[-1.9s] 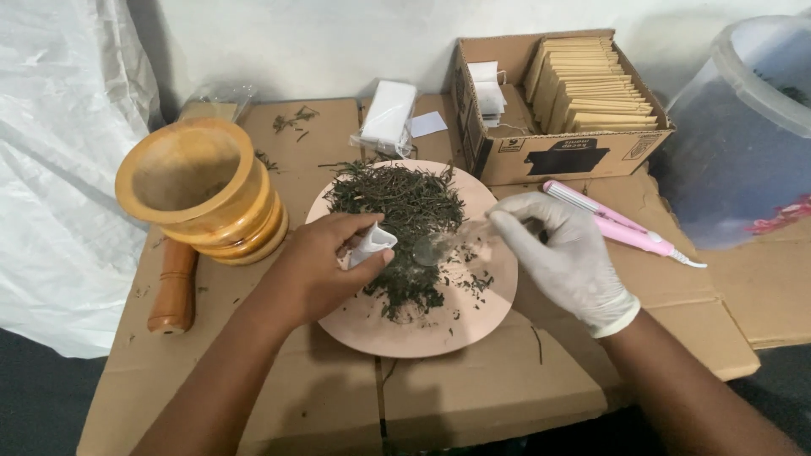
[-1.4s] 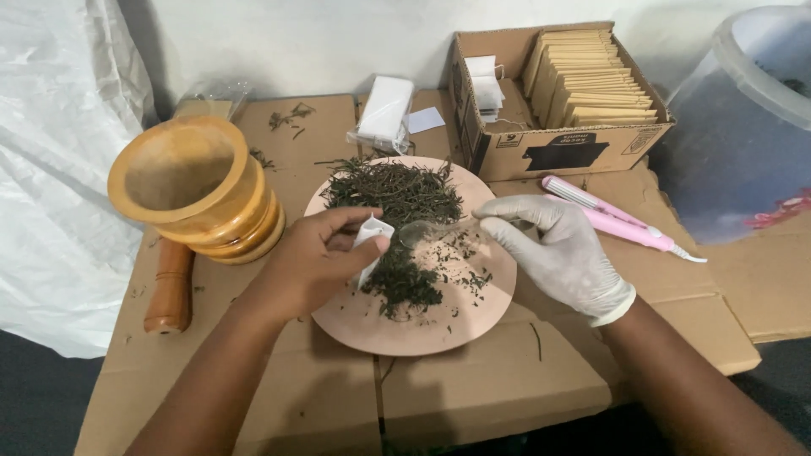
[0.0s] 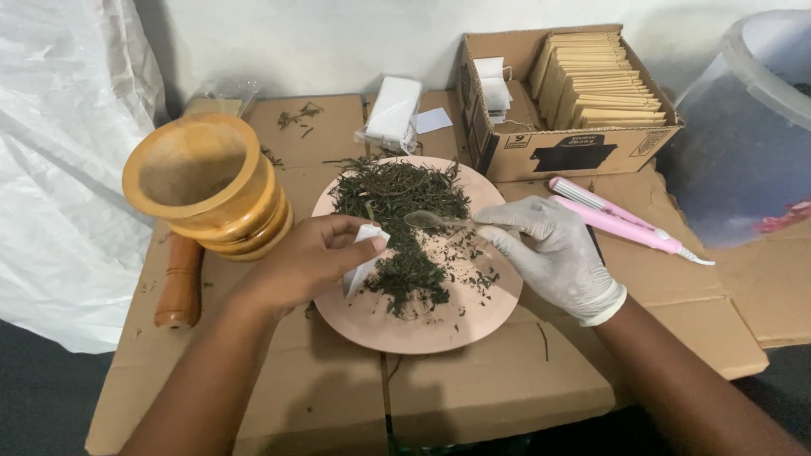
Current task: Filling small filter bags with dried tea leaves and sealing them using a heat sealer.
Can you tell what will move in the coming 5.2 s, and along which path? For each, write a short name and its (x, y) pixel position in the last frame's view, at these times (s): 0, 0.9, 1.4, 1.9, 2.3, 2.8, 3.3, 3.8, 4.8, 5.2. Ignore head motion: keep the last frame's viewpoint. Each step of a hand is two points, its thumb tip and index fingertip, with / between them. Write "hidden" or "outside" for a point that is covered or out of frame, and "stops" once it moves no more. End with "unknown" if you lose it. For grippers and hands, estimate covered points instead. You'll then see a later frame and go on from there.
white tea filter bag: (364, 256) (358, 248) (355, 250) (361, 256) (375, 264) (374, 247) (383, 238) (391, 244) (370, 242) (397, 242)
clear plastic spoon: (441, 222) (423, 234) (413, 238) (439, 217) (447, 227) (447, 229) (453, 220) (442, 212) (424, 247) hidden
left hand: (381, 245)/(380, 228) (374, 235)/(373, 224) (366, 233)/(366, 222) (375, 241)/(371, 224) (396, 262)/(392, 246) (389, 252)/(387, 217) (400, 257)/(386, 210) (406, 260)/(387, 218) (382, 216)/(378, 194) (389, 208)/(383, 167)
right hand: (479, 232)/(472, 220) (471, 246)/(461, 229) (460, 249)/(451, 231) (475, 220)/(470, 208) (476, 217)/(473, 216) (484, 203)/(481, 205) (503, 191)/(500, 189) (508, 205)/(504, 194) (460, 251)/(455, 225) (414, 248)/(416, 229)

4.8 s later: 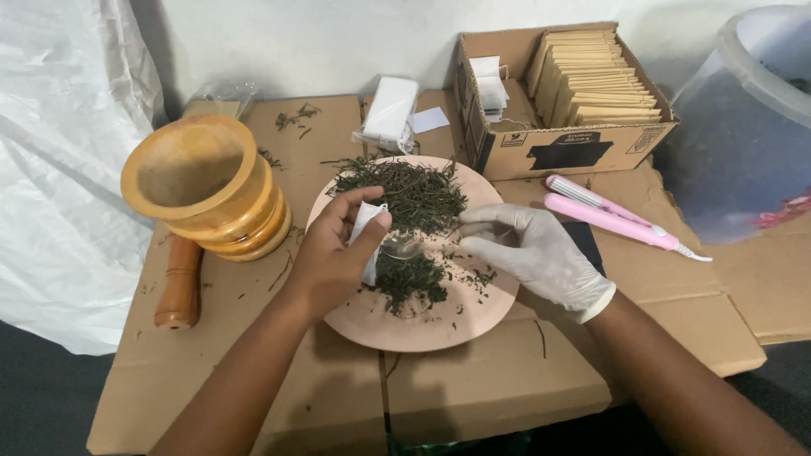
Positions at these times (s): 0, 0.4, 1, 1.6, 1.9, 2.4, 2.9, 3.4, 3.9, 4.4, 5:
white tea filter bag: (367, 241) (393, 240) (411, 214) (402, 214) (391, 212) (384, 226) (389, 227) (397, 235) (392, 238) (393, 239) (395, 232)
clear plastic spoon: (421, 246) hidden hidden (429, 245) (424, 249) (455, 219) (459, 214) (442, 227) (437, 232) stops
left hand: (378, 215)/(375, 193) (384, 206)/(379, 166) (418, 237)/(401, 196) (381, 219)/(381, 217) (373, 208)/(352, 208) (357, 211)/(354, 190) (358, 211)/(352, 193) (366, 211)/(383, 199) (357, 207)/(381, 195) (351, 206)/(384, 202) (355, 206)/(374, 197)
right hand: (457, 249)/(452, 223) (410, 246)/(413, 227) (424, 229)/(420, 228) (448, 255)/(454, 237) (451, 266)/(459, 252) (493, 230)/(485, 220) (496, 217)/(487, 212) (462, 234)/(451, 230) stops

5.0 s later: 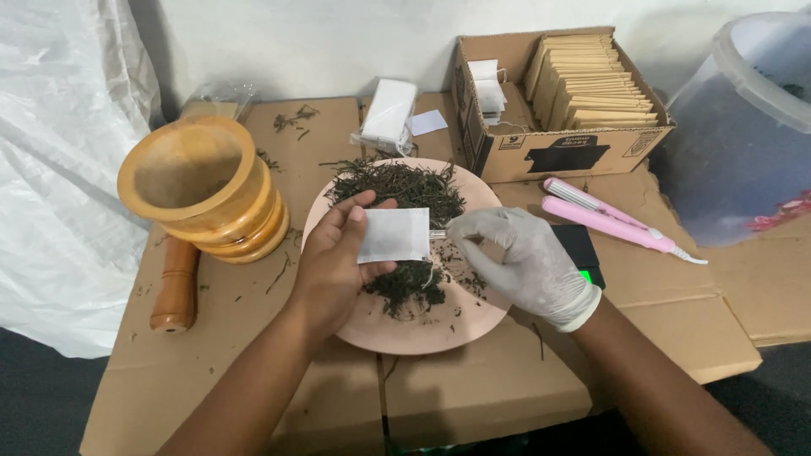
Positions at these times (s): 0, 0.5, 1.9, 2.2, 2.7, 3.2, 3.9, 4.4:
white tea filter bag: (394, 234) (375, 214) (414, 237) (429, 212) (423, 199) (459, 196) (571, 226) (575, 224)
clear plastic spoon: (436, 234) (454, 207) hidden (410, 248) stops
left hand: (354, 208)/(373, 199) (336, 206)/(356, 197) (406, 232)/(396, 209) (428, 245)/(422, 222) (415, 201)/(415, 181) (438, 198)/(437, 192) (547, 235)/(554, 226) (553, 262)/(559, 250)
right hand: (458, 241)/(449, 239) (493, 213)/(484, 206) (442, 226)/(439, 215) (438, 219)/(430, 190) (450, 212)/(441, 170) (475, 201)/(476, 188) (584, 224)/(579, 210) (605, 219)/(606, 202)

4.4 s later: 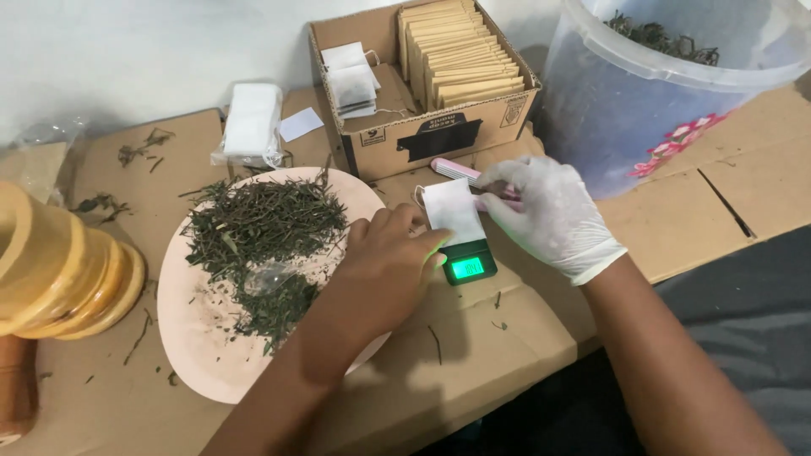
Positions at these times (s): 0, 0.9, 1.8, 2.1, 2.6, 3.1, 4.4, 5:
pink heat sealer: (475, 179) (492, 172) (565, 221) stops
left hand: (436, 259)/(444, 243) (438, 258)/(446, 231) (433, 239)/(445, 194) (428, 235)/(439, 185) (423, 234)/(433, 182) (421, 232)/(431, 181) (417, 228)/(424, 180) (417, 227)/(424, 180)
right hand: (484, 202)/(481, 184) (495, 191)/(455, 180) (472, 207)/(448, 166) (461, 208)/(455, 159) (465, 206)/(452, 160) (470, 205)/(453, 163) (462, 209)/(448, 165) (463, 208)/(452, 166)

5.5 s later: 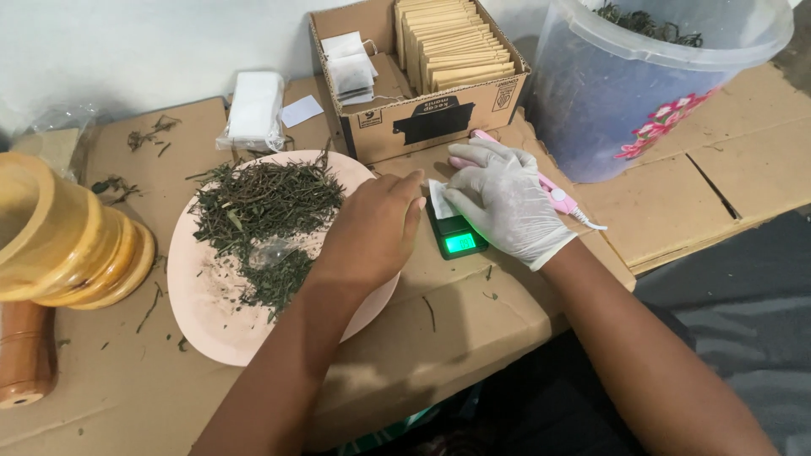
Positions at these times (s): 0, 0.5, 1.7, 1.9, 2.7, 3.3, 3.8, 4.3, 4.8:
white tea filter bag: (442, 199) (426, 169) (424, 189) stops
pink heat sealer: (540, 181) (511, 154) (470, 166) (470, 165) (472, 157) (470, 166) stops
left hand: (419, 203)/(420, 177) (414, 178)/(375, 118) (409, 178)/(415, 170) (407, 173)/(414, 163) (416, 173)/(417, 171) (405, 173)/(415, 161) (407, 171)/(414, 162) (406, 171)/(412, 161) (406, 168)/(413, 155)
right hand: (448, 198)/(447, 190) (460, 163)/(476, 123) (453, 197)/(453, 145) (453, 194)/(454, 146) (452, 184)/(452, 141) (449, 195)/(453, 140) (450, 194)/(451, 146) stops

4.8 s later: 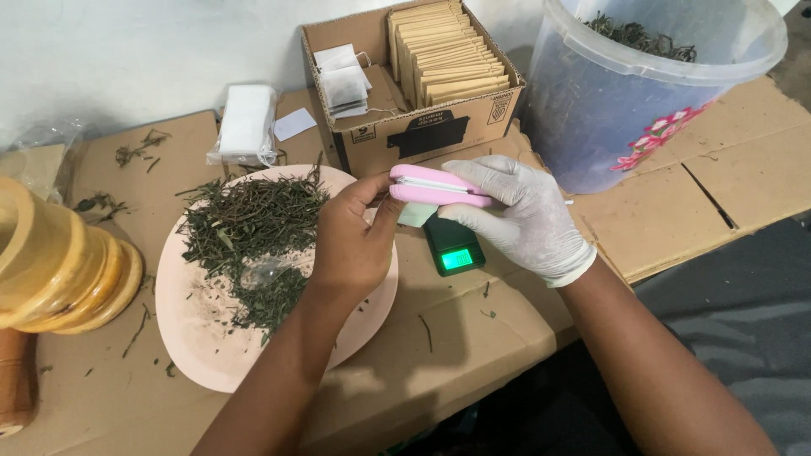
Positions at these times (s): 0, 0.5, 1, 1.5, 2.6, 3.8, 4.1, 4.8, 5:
white tea filter bag: (416, 212) (416, 210) (419, 213) (415, 214) (416, 215) (396, 170) (400, 165) (401, 135) (363, 112)
pink heat sealer: (463, 190) (462, 190) (460, 190) (454, 192) (457, 190) (498, 201) stops
left hand: (401, 188)/(407, 173) (401, 190)/(406, 176) (418, 195)/(412, 164) (407, 188)/(402, 164) (404, 194)/(387, 145) (381, 173)/(368, 181) (369, 166)/(379, 154) (380, 165)/(378, 126) (342, 144)/(340, 108)
right hand: (444, 212)/(444, 168) (445, 210)/(445, 167) (442, 205)/(442, 170) (434, 204)/(436, 176) (437, 201)/(437, 171) (431, 211)/(446, 139) (422, 218)/(412, 165) (437, 169)/(420, 130) (395, 144)/(380, 99)

